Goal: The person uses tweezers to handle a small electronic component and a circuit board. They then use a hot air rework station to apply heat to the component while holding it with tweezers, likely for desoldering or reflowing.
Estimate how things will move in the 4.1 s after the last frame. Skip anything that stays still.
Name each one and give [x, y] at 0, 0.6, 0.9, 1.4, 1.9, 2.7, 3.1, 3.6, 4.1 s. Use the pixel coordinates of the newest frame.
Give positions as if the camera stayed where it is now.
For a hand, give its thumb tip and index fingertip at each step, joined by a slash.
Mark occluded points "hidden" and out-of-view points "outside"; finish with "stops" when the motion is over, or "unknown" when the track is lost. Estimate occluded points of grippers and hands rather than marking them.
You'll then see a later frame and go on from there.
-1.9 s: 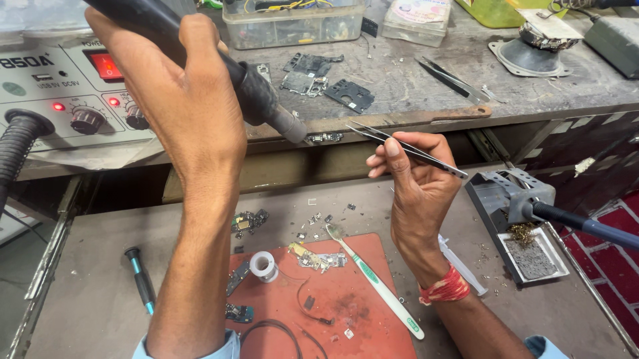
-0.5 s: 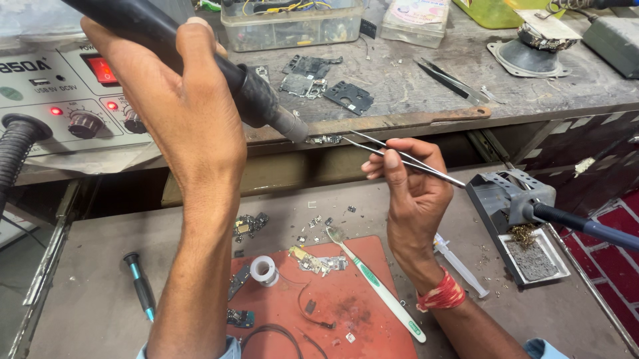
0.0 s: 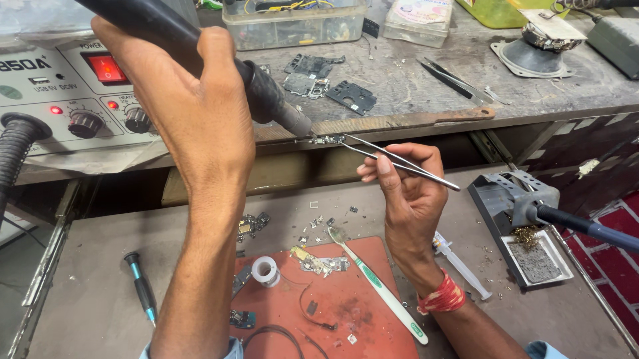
black hot air gun handpiece: [192, 50] [180, 47] [179, 50] [182, 54] [186, 59] [186, 52] [178, 49] [191, 52] [198, 55]
silver curved-tip tweezers: [401, 163] [388, 167] [384, 166] [383, 168] [380, 166] [379, 166] [371, 169] [399, 168] [387, 170]
left hand: [211, 49]/[112, 8] [193, 58]/[93, 21] [193, 57]/[96, 18] [197, 50]/outside [202, 28]/[146, 7] [198, 43]/[132, 3] [193, 45]/[123, 2] [205, 49]/[126, 4] [210, 48]/[160, 22]
right hand: [382, 160]/[390, 152] [374, 168]/[376, 155] [370, 169]/[374, 155] [376, 170]/[374, 156] [374, 169]/[374, 155] [373, 168]/[374, 154] [363, 174]/[365, 156] [394, 165]/[397, 158] [379, 171]/[388, 163]

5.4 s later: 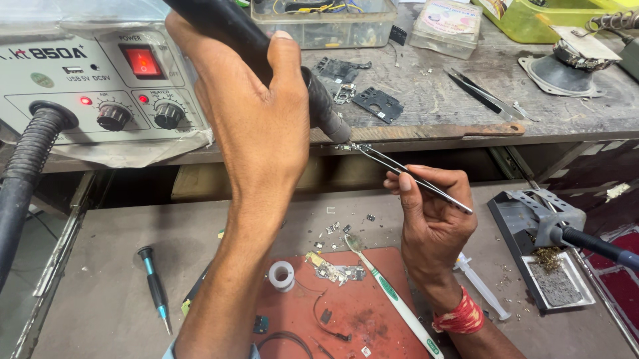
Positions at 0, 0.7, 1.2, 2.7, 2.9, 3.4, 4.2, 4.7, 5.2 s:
left hand: [274, 39]/[227, 18] [274, 40]/[227, 16] [274, 36]/[231, 25] [275, 42]/[226, 13] [277, 42]/[225, 8] stops
right hand: [404, 179]/[415, 171] [401, 180]/[409, 172] [401, 180]/[409, 174] [404, 178]/[411, 173] [404, 178]/[411, 172] [403, 179]/[411, 172] [404, 179]/[412, 174] [404, 178]/[412, 174] [415, 172]/[422, 167]

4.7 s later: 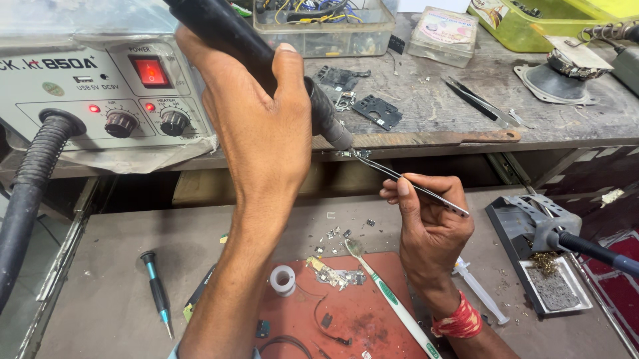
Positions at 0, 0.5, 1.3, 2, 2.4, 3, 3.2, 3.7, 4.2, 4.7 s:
silver curved-tip tweezers: [412, 184] [421, 181] [429, 172] [415, 181] [406, 182] stops
left hand: [279, 52]/[223, 16] [281, 50]/[227, 17] [281, 47]/[225, 14] [272, 43]/[219, 17] [272, 45]/[224, 24] [276, 42]/[230, 24] stops
right hand: [403, 184]/[410, 180] [413, 178]/[420, 173] [421, 169]/[426, 165] [405, 181]/[415, 173] [394, 184]/[402, 174] stops

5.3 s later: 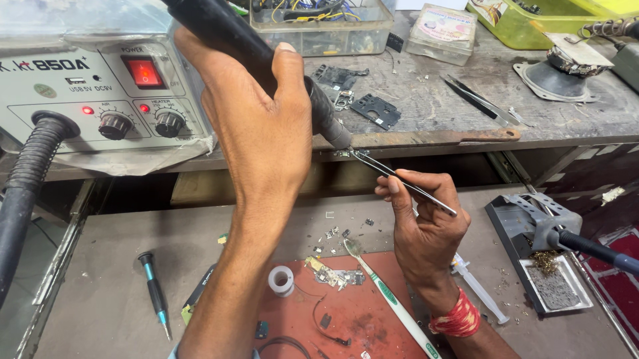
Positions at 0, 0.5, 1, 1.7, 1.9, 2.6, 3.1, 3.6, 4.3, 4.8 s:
silver curved-tip tweezers: [403, 182] [404, 182] [404, 182] [408, 185] [414, 182] [423, 178] [406, 184] stops
right hand: [393, 183]/[400, 174] [393, 182]/[399, 174] [393, 184]/[401, 175] [396, 185]/[404, 176] [402, 181]/[410, 173] [411, 177]/[419, 170] [394, 185]/[403, 176] stops

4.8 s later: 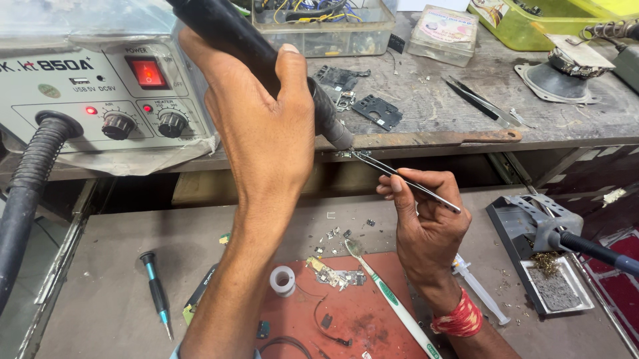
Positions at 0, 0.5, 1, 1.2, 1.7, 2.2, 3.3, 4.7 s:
black hot air gun handpiece: [270, 64] [270, 63] [268, 62] [267, 62] [263, 62] [261, 62] [260, 62] [252, 60]
left hand: [282, 48]/[230, 20] [282, 47]/[233, 21] [281, 46]/[227, 16] [281, 48]/[224, 18] [276, 50]/[223, 19] [274, 46]/[226, 22] [273, 47]/[232, 31] [266, 43]/[217, 23]

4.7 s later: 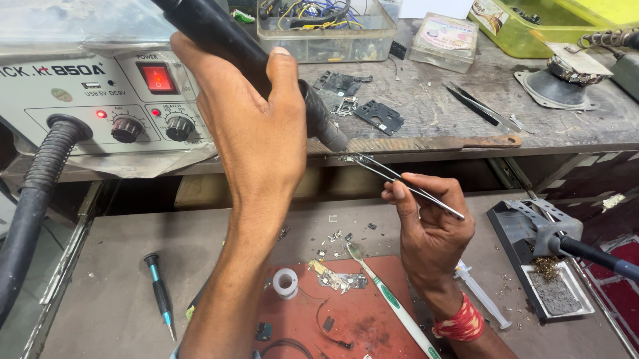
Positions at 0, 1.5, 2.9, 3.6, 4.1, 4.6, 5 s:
black hot air gun handpiece: [260, 67] [242, 66] [252, 67] [249, 66] [251, 67] [255, 69] [257, 71]
silver curved-tip tweezers: [409, 186] [394, 197] [391, 191] stops
left hand: [274, 51]/[227, 31] [255, 53]/[209, 31] [263, 56]/[220, 35] [261, 55]/[219, 35] [261, 54]/[217, 32] [265, 56]/[223, 35] [269, 55]/[227, 35]
right hand: [399, 189]/[407, 178] [390, 199]/[396, 189] [386, 193]/[393, 186] stops

